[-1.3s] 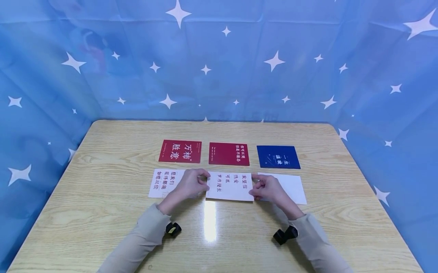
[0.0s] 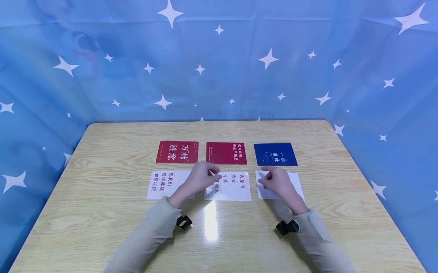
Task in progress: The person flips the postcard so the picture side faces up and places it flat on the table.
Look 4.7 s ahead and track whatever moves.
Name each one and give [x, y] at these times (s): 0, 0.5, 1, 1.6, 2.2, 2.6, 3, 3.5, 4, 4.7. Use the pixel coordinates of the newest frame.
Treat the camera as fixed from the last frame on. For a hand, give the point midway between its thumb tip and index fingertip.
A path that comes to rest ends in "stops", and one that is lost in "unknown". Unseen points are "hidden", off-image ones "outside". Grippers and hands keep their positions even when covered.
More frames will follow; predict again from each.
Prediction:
white postcard with red and pale Chinese text: [279, 186] [279, 186] [279, 186] [280, 185] [281, 185] [283, 184] [286, 179] [286, 179] [288, 177] [286, 183]
left hand: [226, 175] [259, 176] [264, 177] [265, 179] [267, 174] [268, 172] [271, 174] [271, 173] [271, 178] [268, 185]
right hand: [266, 175] [290, 175] [304, 178] [301, 180] [303, 179] [310, 180] [315, 178] [319, 181] [318, 184] [315, 185]

